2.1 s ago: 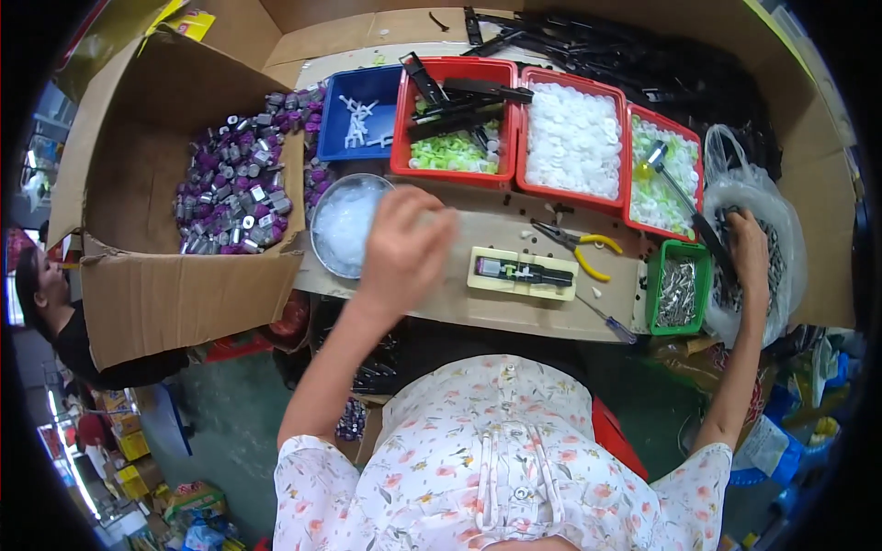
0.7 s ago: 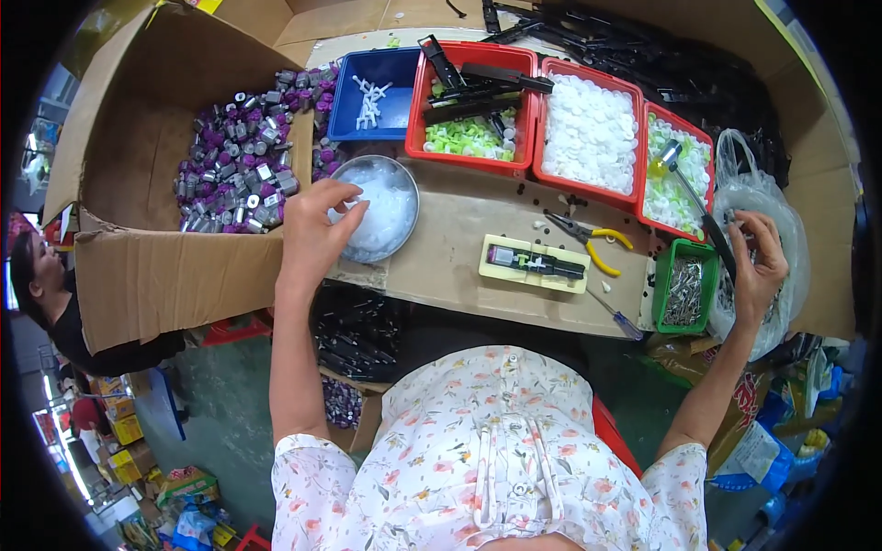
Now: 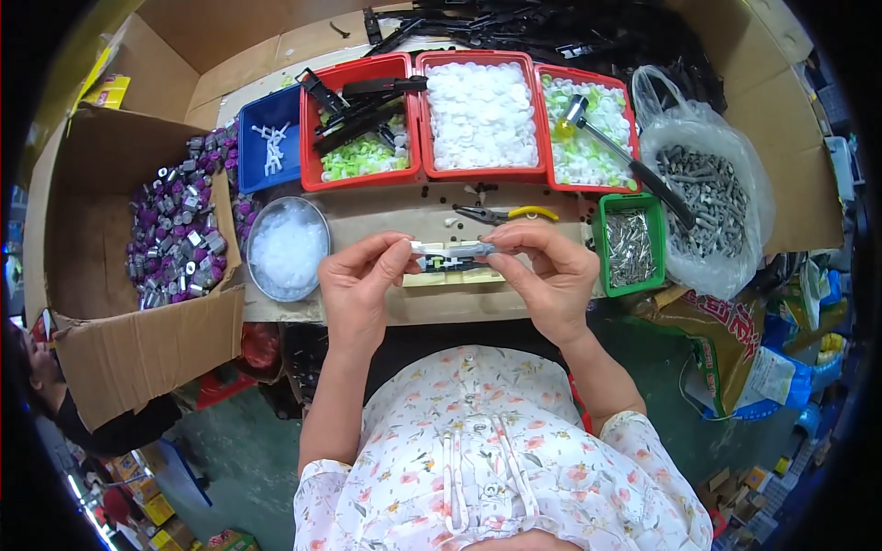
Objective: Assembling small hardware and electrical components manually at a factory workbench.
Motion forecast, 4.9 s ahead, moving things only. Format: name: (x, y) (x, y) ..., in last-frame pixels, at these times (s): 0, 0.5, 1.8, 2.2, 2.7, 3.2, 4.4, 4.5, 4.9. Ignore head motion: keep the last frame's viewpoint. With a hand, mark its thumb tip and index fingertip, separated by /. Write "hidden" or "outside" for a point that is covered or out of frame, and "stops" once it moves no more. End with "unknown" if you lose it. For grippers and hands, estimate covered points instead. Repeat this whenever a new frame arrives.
black plastic housing cover: (322, 94) (322, 94) (322, 94) (322, 94) (322, 94) (323, 90) (453, 254) (448, 259) (444, 262)
small white plastic shaft: (429, 248) (433, 258) (461, 257) (469, 259) hidden hidden hidden hidden hidden
small grey plastic sleeve: (471, 249) (454, 258) (480, 256) (488, 257) (475, 258) stops
left hand: (401, 244)/(405, 235) (421, 252)/(425, 243) (448, 273)/(449, 255) (453, 274)/(464, 256) (452, 280)/(464, 257) (454, 276)/(456, 257) (389, 260)/(370, 226) (388, 261)/(373, 232) (409, 268)/(399, 242)
right hand: (492, 259)/(495, 237) (486, 273)/(486, 248) (508, 277)/(507, 256) (503, 278)/(501, 255) (478, 209)/(475, 179) (321, 103)/(341, 82) (481, 269)/(476, 242) (477, 274)/(473, 247) (472, 277)/(466, 252)

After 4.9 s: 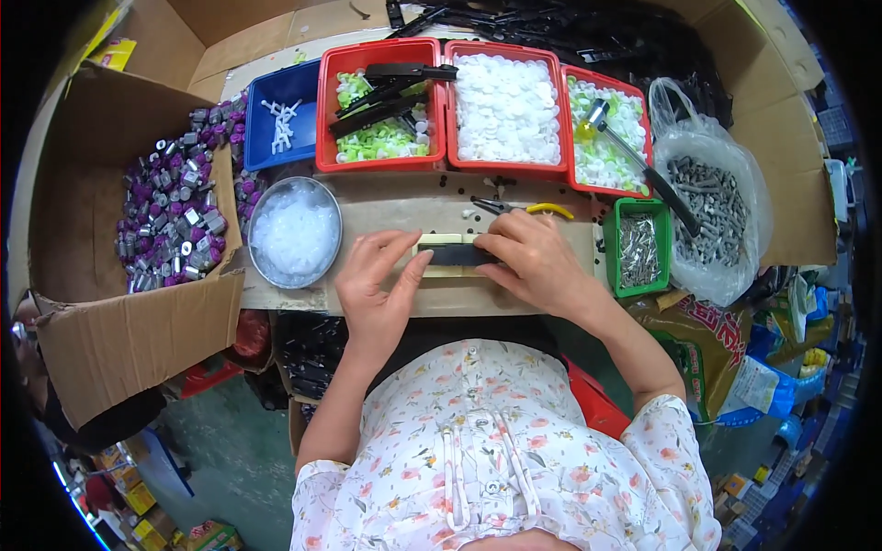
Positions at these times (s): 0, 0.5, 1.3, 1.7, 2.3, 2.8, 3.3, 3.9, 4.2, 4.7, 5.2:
black plastic housing cover: (464, 253) (468, 253) (479, 255) (492, 230) (513, 234) (470, 253) (524, 247) (520, 252) (520, 250) (470, 253) (463, 253)
left hand: (424, 258)/(417, 231) (444, 262)/(446, 246) (461, 273)/(471, 252) (445, 269)/(454, 245) (464, 272)/(474, 249) (402, 268)/(401, 240) (474, 263)/(479, 250) (472, 265)/(482, 252) (473, 263)/(483, 249) (391, 266)/(389, 248) (402, 266)/(403, 251)
right hand: (486, 271)/(482, 245) (481, 269)/(479, 242) (483, 272)/(478, 244) (501, 254)/(504, 223) (528, 259)/(532, 229) (487, 264)/(488, 236) (530, 269)/(540, 245) (523, 274)/(534, 245) (526, 272)/(535, 244) (489, 269)/(490, 242) (482, 268)/(482, 244)

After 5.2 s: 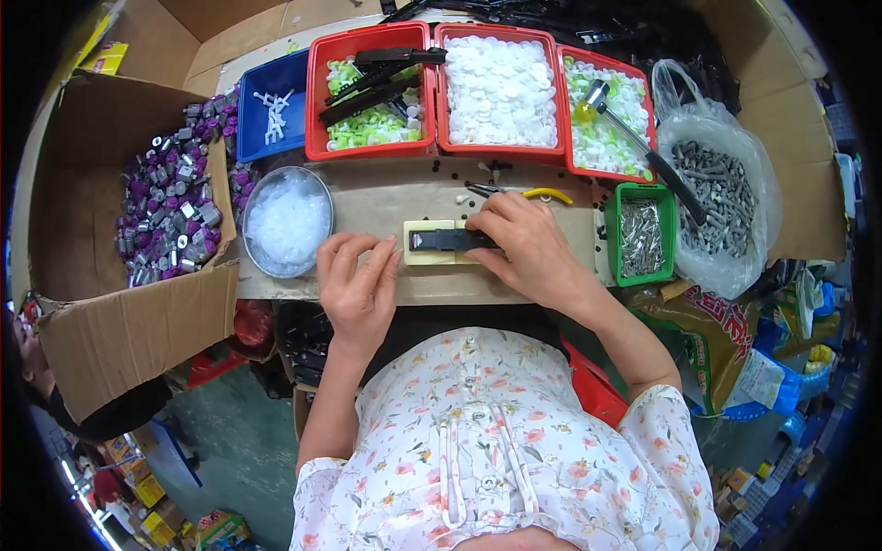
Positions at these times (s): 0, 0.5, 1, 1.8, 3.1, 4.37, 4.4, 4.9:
yellow-faced mallet with black handle: (645, 149) (645, 149) (659, 151) (579, 287) (580, 270) (592, 267) (593, 269) (655, 182)
black plastic housing cover: (455, 240) (478, 240) (478, 237) (476, 236) (465, 233) (463, 233) (463, 234) (476, 235)
black housing base with motor and gears: (452, 245) (477, 244) (477, 241) (476, 240) (465, 237) (463, 237) (462, 238) (475, 239)
left hand: (394, 254)/(394, 239) (457, 257)/(468, 235) (457, 252)/(470, 232) (452, 256)/(468, 231) (470, 273)/(474, 253) (466, 263)/(468, 243) (466, 262)/(468, 243) (474, 256)/(476, 236)
right hand: (477, 255)/(477, 230) (536, 214)/(535, 186) (650, 149)/(651, 134) (564, 287)/(558, 258) (550, 270)/(546, 230) (571, 269)/(574, 237) (571, 272)/(573, 241) (640, 175)/(645, 158)

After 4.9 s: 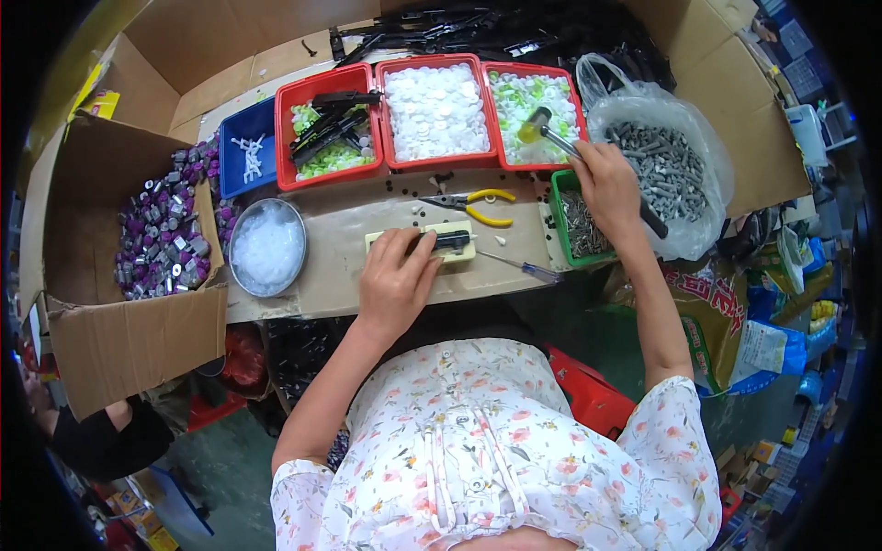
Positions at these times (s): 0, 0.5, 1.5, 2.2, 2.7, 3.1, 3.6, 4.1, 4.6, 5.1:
yellow-handled pliers: (466, 205) (466, 205) (484, 266) (471, 257) (472, 276) (471, 243) (468, 195) (453, 197) stops
black plastic housing cover: (430, 241) (390, 231) (413, 271) (398, 286) (407, 283) (365, 317) (309, 373) (306, 365) hidden hidden
black housing base with motor and gears: (430, 245) (390, 235) (413, 274) (398, 289) (407, 286) (365, 318) (309, 373) (306, 365) hidden hidden
black plastic housing base: (346, 99) (346, 99) (346, 99) (346, 99) (346, 99) (346, 99) (346, 99) (346, 99) (348, 79) (418, 243)
left hand: (432, 260)/(430, 241) (380, 221)/(388, 197) (424, 278)/(426, 261) (407, 298)/(409, 275) (420, 302)/(413, 275) (373, 326)/(365, 305) (319, 376)/(311, 364) (320, 375)/(312, 357) (330, 378)/(322, 368) (356, 315)/(354, 301)
right hand: (576, 163)/(578, 146) (488, 225)/(491, 211) (500, 276)/(494, 267) (496, 276)/(481, 264) (487, 292)/(471, 276) (486, 259)/(474, 244) (502, 214)/(479, 194) (385, 99)/(367, 73) (386, 70)/(374, 60) (459, 228)/(453, 219)

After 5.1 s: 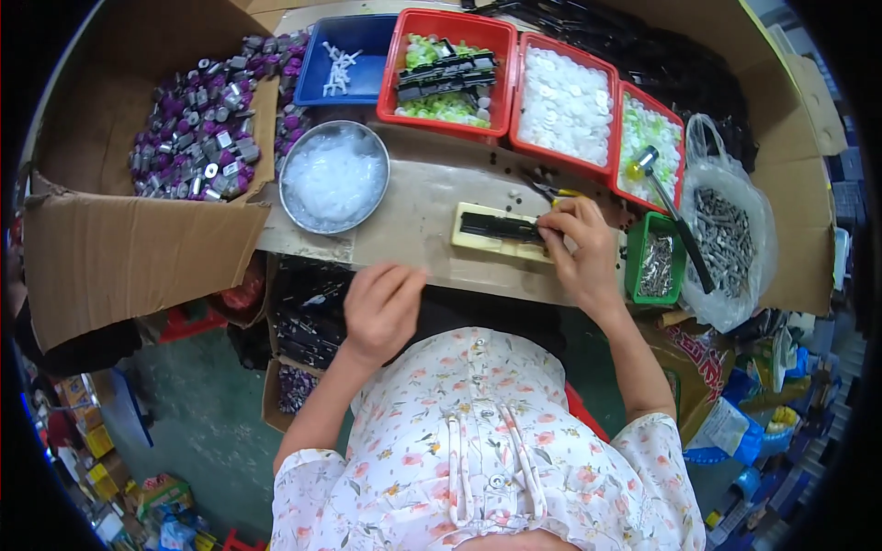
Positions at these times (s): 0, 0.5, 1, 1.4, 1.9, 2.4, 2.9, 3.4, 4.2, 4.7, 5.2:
small white plastic gear: hidden hidden hidden hidden hidden hidden (481, 170) (502, 226) (531, 257) (529, 245) (506, 238)
thin metal pin: hidden hidden hidden hidden hidden hidden hidden (652, 249) (549, 257) (538, 248) (510, 238)
left hand: (412, 281)/(421, 268) (488, 259)/(499, 229) (482, 251)/(501, 231) (480, 253)/(496, 233) (476, 147)/(480, 135) (469, 108)/(471, 100) (480, 173)/(477, 152) (495, 219)/(499, 212) (517, 243)/(525, 239) (512, 240)/(516, 232) (500, 254)/(496, 224)
right hand: (549, 228)/(547, 218) (543, 233)/(543, 226) (541, 236)/(543, 223) (538, 237)/(541, 224) (633, 233)/(636, 226) (649, 256)/(652, 253) (645, 254)/(649, 253) (654, 253)/(655, 249) (556, 262)/(564, 255) (537, 262)/(550, 248) (517, 243)/(523, 230)

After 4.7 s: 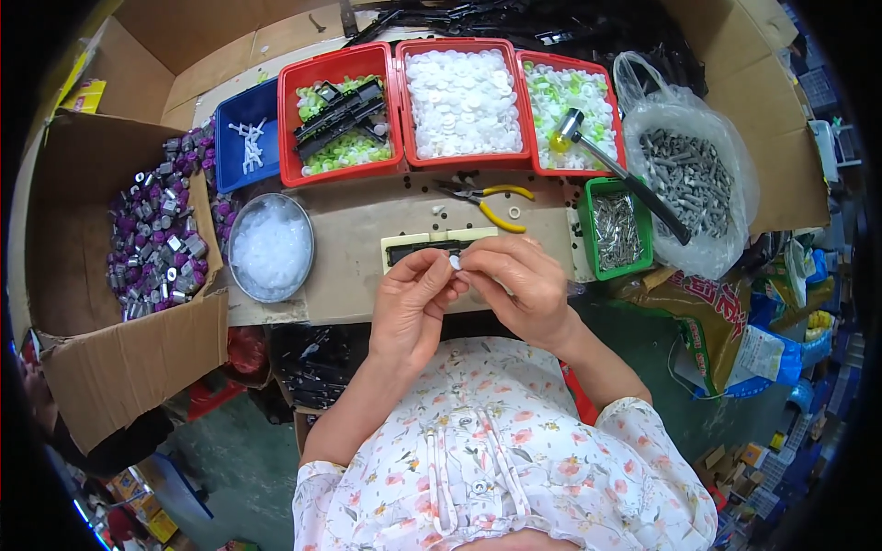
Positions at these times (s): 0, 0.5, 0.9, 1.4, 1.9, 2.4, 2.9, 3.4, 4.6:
small white plastic gear: (455, 262) (436, 259) (434, 253) hidden hidden hidden hidden hidden hidden
thin metal pin: (462, 263) (440, 257) (438, 252) hidden hidden hidden hidden hidden hidden
handful of silver and purple motors: hidden hidden hidden hidden hidden hidden (178, 155) (377, 215) (348, 206)
left hand: (437, 262)/(442, 251) (435, 276)/(422, 248) (427, 281)/(425, 263) (321, 242)/(315, 228) (217, 213)/(220, 192) (207, 226)/(211, 204) (198, 222)/(205, 203) (280, 220)/(288, 193) (376, 244)/(367, 203)
right hand: (466, 277)/(472, 261) (450, 259)/(449, 246) (449, 251)/(445, 240) (486, 208)/(485, 200) (315, 183)/(293, 170) (193, 223)/(170, 243) (171, 180)/(155, 178) (391, 225)/(357, 201) (405, 236)/(396, 212)

